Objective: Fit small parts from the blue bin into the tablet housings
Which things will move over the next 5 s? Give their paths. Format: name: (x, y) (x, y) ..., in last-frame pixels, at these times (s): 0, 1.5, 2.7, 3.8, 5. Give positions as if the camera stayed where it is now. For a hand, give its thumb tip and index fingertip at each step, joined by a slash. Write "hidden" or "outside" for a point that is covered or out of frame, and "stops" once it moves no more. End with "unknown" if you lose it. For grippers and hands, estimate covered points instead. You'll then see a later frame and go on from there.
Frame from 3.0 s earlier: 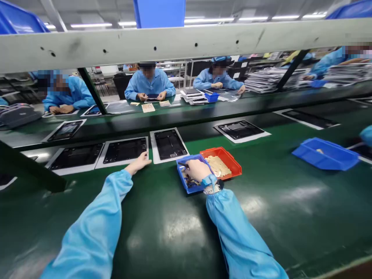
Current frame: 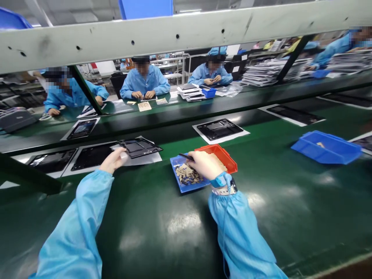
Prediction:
black tablet housing on white sheet: (139, 147) (108, 226) stops
black tweezers: (187, 157) (161, 180) (210, 152) (157, 185) hidden
left hand: (126, 146)/(128, 147) (137, 190)/(140, 192) (138, 187)/(143, 190) (139, 195)/(140, 192) (200, 164)/(200, 167)
right hand: (188, 161)/(187, 160) (143, 182)/(148, 184) (208, 159)/(207, 159) (144, 190)/(145, 193) unknown

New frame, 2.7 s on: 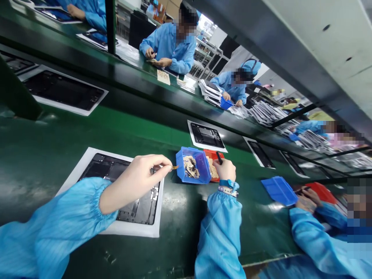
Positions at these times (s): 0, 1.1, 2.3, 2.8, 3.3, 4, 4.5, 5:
black tweezers: (220, 158) (200, 178) hidden (308, 201) (303, 198) (210, 206) (213, 200) (196, 185)
small amber and black flex part: (175, 167) (177, 176) hidden (262, 173) (263, 172) (171, 231) (152, 201) (134, 173)
left hand: (169, 167)/(172, 172) (173, 177)/(172, 174) (218, 167)/(214, 169) (213, 153)/(218, 150) unknown
right hand: (215, 163)/(213, 162) (179, 174)/(179, 178) unknown

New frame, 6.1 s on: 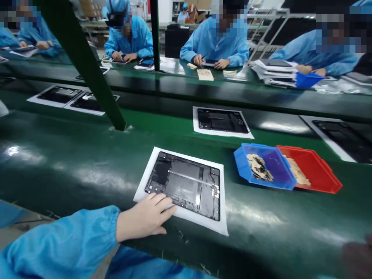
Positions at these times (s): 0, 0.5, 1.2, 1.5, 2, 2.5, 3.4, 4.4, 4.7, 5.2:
black tablet housing on white sheet: (185, 184) (183, 209) stops
black tweezers: (296, 223) (309, 278) (197, 170) (194, 172) (185, 178) (185, 177) (184, 176) (184, 176) (184, 176) (185, 179)
small amber and black flex part: hidden hidden (178, 165) (174, 167) (169, 179) stops
left hand: (166, 224)/(177, 205) (167, 242)/(173, 237) (170, 182)/(167, 181) (163, 177)/(162, 179) (155, 176)/(154, 179) (155, 176)/(154, 179) (155, 176)/(154, 179) (155, 177)/(154, 180) (154, 178)/(160, 178) (155, 180)/(163, 177)

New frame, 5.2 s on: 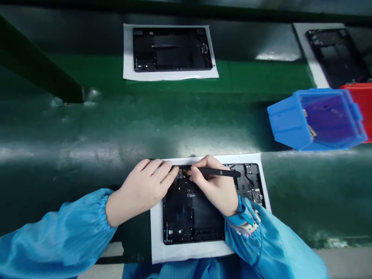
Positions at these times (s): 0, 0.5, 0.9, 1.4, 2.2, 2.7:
black tweezers: (214, 171) (221, 169) (222, 170) (252, 188) (205, 177) (183, 219)
left hand: (165, 177)/(176, 168) (167, 179)/(177, 170) (166, 178)/(178, 170) (163, 176)/(185, 167) (164, 182)/(177, 174) (167, 182)/(178, 174)
right hand: (191, 167)/(194, 172) (197, 164)/(200, 171) (196, 165)/(200, 171) (227, 170)/(218, 171) (194, 170)/(191, 172) (182, 191)/(180, 189)

